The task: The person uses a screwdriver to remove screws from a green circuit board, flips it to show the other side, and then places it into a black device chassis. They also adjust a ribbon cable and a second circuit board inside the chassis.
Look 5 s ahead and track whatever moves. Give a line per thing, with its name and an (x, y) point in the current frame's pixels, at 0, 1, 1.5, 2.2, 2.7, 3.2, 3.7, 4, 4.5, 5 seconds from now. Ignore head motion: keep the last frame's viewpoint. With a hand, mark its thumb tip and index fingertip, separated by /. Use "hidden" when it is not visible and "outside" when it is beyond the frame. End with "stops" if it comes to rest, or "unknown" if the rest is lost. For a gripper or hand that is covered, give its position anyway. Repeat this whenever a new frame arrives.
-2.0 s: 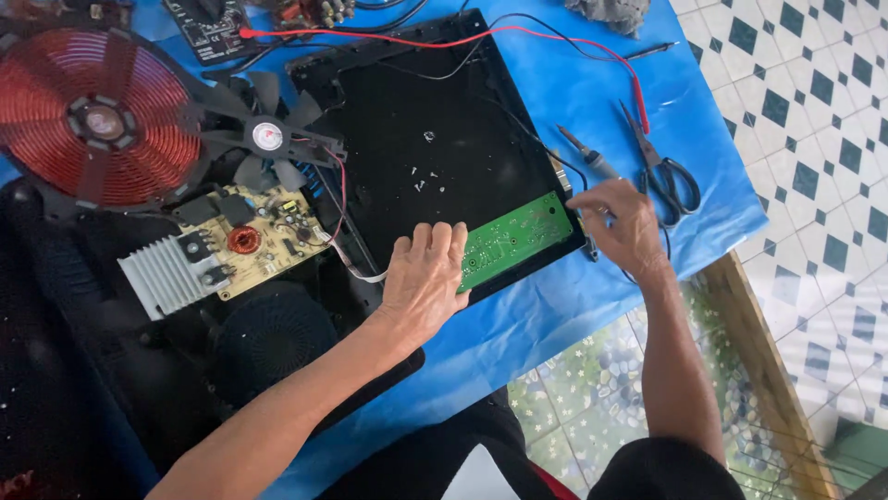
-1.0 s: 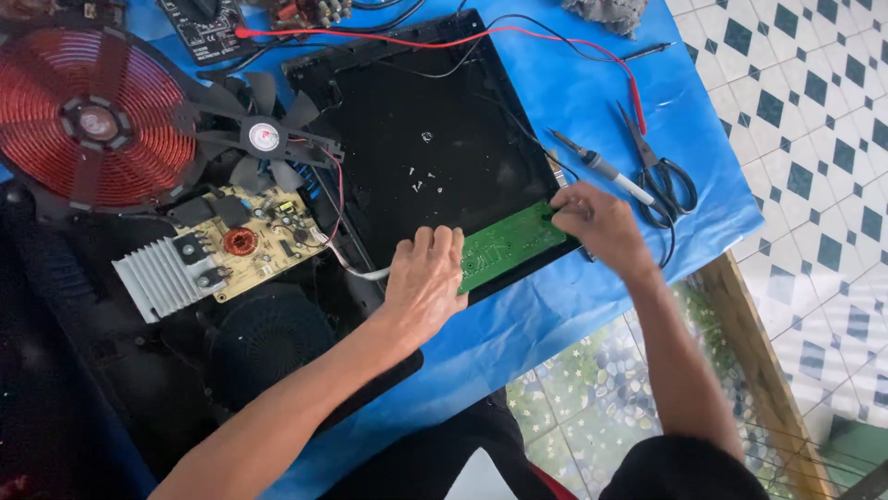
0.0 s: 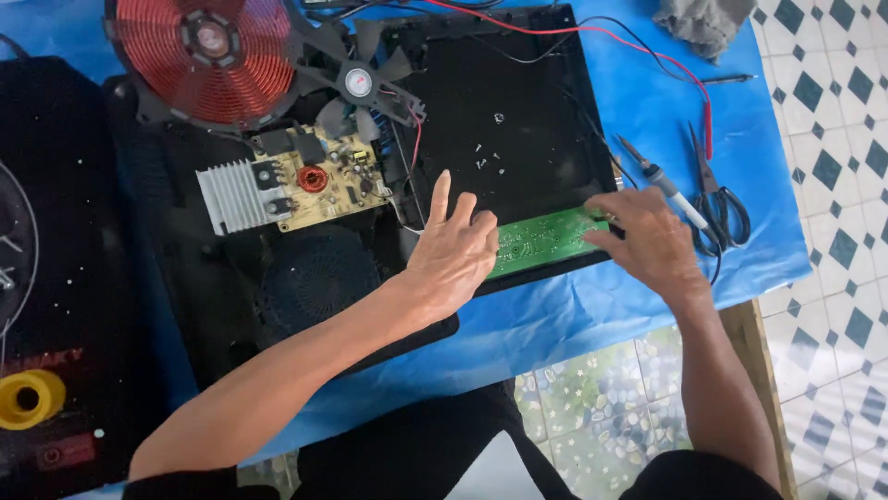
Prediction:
green circuit board: (534, 243) (507, 247) stops
clear-handled screwdriver with brass cap: hidden hidden (426, 146) (370, 160) (378, 151) (388, 197) (373, 175) (368, 171) (360, 175) (342, 176)
left hand: (475, 256)/(478, 234) (259, 380)/(229, 360) (284, 315)/(248, 282) (277, 228)/(217, 169) (272, 224)/(213, 163) (268, 223)/(214, 163) (267, 224)/(213, 165) (267, 222)/(213, 163) (272, 226)/(219, 166) (323, 193)/(309, 170)
right hand: (585, 236)/(589, 199) (484, 190)/(487, 180) (450, 141)/(452, 125) (360, 159)/(363, 150) (371, 152)/(374, 142) (360, 191)/(377, 187) (375, 151)/(387, 177) (349, 156)/(368, 176) (335, 185)/(351, 167) (339, 181)/(342, 160)

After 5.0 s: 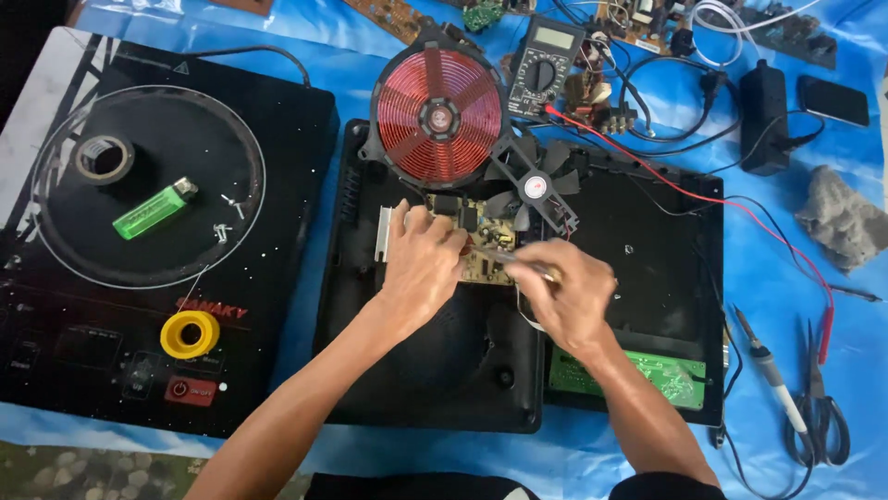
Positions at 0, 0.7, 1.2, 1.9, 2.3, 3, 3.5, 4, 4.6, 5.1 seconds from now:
clear-handled screwdriver with brass cap: (513, 261) (529, 220) (508, 204) (495, 214) (492, 204) (468, 205) (497, 194) (500, 201) (506, 210) (524, 212)
left hand: (464, 258)/(462, 236) (467, 254)/(463, 234) (464, 254)/(459, 240) (462, 257)/(459, 236) (465, 256)/(454, 241) (461, 256)/(447, 245) (466, 253)/(447, 245) (465, 247)/(451, 249) (464, 255)/(462, 250) (464, 255)/(463, 250)
right hand: (509, 264)/(519, 249) (537, 199)/(543, 211) (512, 177)/(517, 191) (485, 211)/(491, 199) (489, 182)/(496, 186) (457, 195)/(464, 191) (488, 173)/(495, 180) (498, 175)/(501, 184) (503, 191)/(514, 189) (536, 186)/(539, 188)

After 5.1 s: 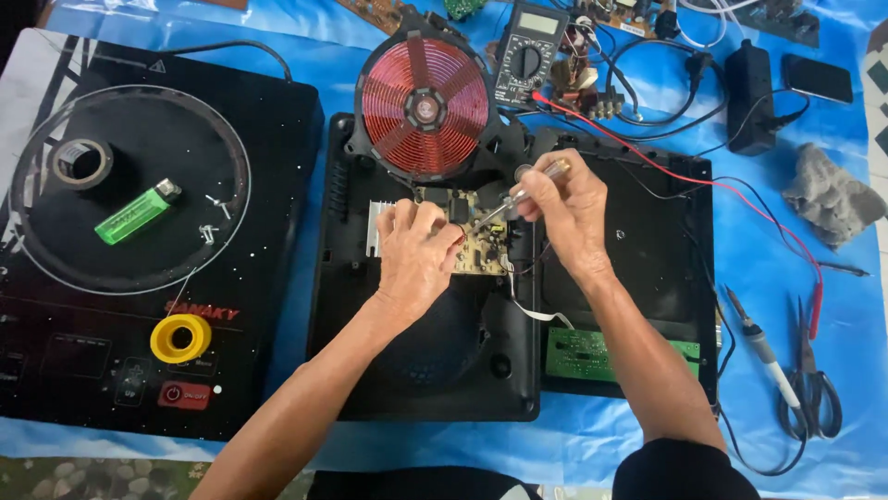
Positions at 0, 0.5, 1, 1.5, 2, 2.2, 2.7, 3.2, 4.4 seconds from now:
clear-handled screwdriver with brass cap: (515, 200) (511, 205) (523, 212) (522, 209) (518, 213) (525, 207) (499, 209) (482, 214) (471, 211)
left hand: (456, 246)/(455, 241) (456, 244)/(456, 241) (456, 242)/(456, 239) (459, 243)/(458, 238) (453, 245)/(459, 229) (442, 249)/(450, 225) (428, 235)/(432, 236) (433, 240)/(431, 241) (438, 244)/(433, 233)
right hand: (525, 172)/(528, 175) (516, 184)/(525, 185) (537, 192)/(540, 195) (535, 188)/(538, 194) (531, 192)/(535, 199) (543, 188)/(542, 194) (507, 193)/(511, 195) (488, 197)/(498, 194) (463, 198)/(472, 193)

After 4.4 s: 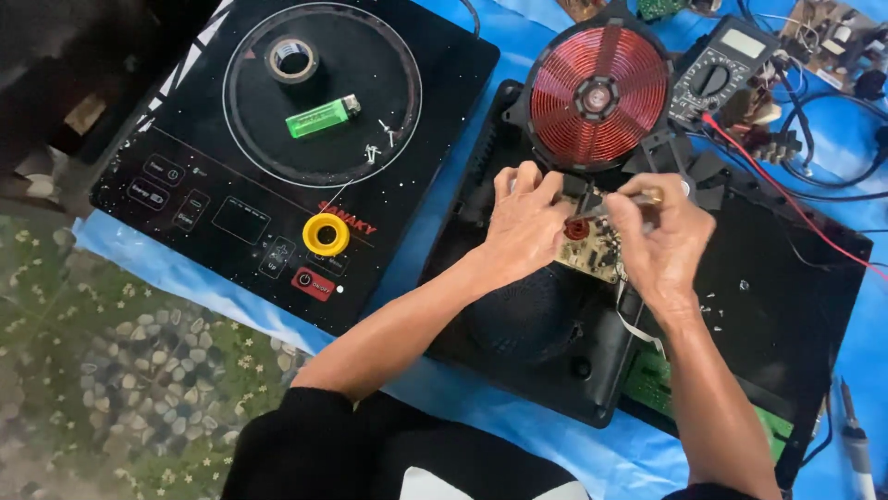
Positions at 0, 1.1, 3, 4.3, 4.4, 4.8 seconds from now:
clear-handled screwdriver with brass cap: (620, 206) (711, 326) (876, 492) outside (813, 497) (828, 409)
left hand: (559, 230)/(560, 217) (514, 285)/(517, 262) outside (609, 331)/(636, 307) (617, 336)/(641, 311) (625, 337)/(641, 311)
right hand: (617, 191)/(628, 189) (773, 361)/(766, 360) outside (686, 425)/(710, 378) (686, 424)/(711, 375) (724, 323)/(736, 314)

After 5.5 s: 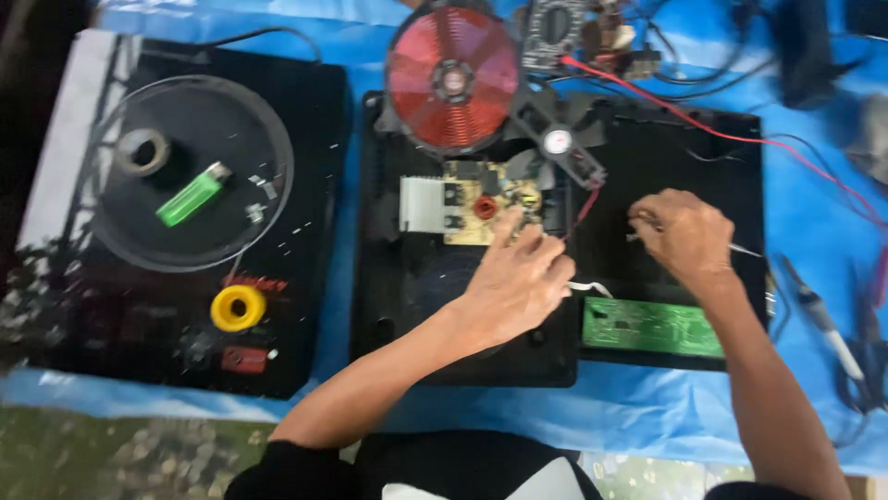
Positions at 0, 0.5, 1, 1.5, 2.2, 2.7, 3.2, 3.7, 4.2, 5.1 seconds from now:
clear-handled screwdriver with brass cap: (733, 247) (743, 252) (781, 329) (799, 324) (784, 327) (771, 324) (773, 324) (760, 291) (765, 281) hidden
left hand: (566, 287)/(558, 268) (563, 282)/(556, 270) (567, 283)/(557, 273) (567, 277)/(557, 269) (567, 277)/(562, 265) (620, 326)/(630, 320) (637, 396)/(680, 365) (633, 360)/(673, 346) (631, 360)/(671, 349) (660, 368)/(667, 354)
right hand: (638, 222)/(636, 216) (710, 259)/(714, 247) (751, 316)/(751, 314) (768, 314)/(773, 322) (746, 309)/(753, 308) (739, 315)/(746, 309) (745, 312)/(749, 310) (733, 316)/(745, 311) (740, 312)/(755, 311) (743, 317)/(758, 320)

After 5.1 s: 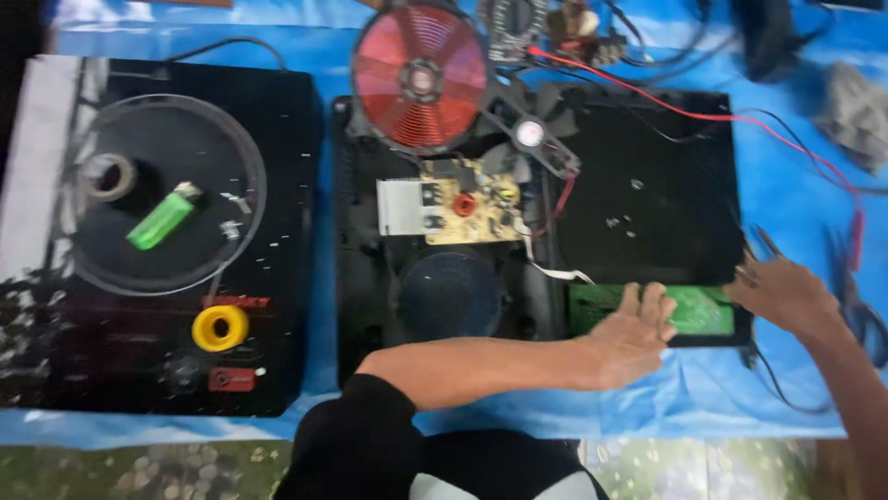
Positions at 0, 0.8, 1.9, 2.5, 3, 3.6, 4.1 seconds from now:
clear-handled screwdriver with brass cap: hidden hidden (727, 266) (736, 265) (735, 265) (825, 283) (815, 281)
left hand: (651, 345)/(657, 331) (650, 349)/(650, 339) (631, 335)/(664, 322) (627, 335)/(668, 322) stops
right hand: (728, 289)/(743, 290) (747, 293)/(731, 287) (717, 276)/(732, 278) (731, 279)/(737, 286) (718, 269)/(742, 286) (834, 270)/(836, 269) (829, 266)/(828, 266)

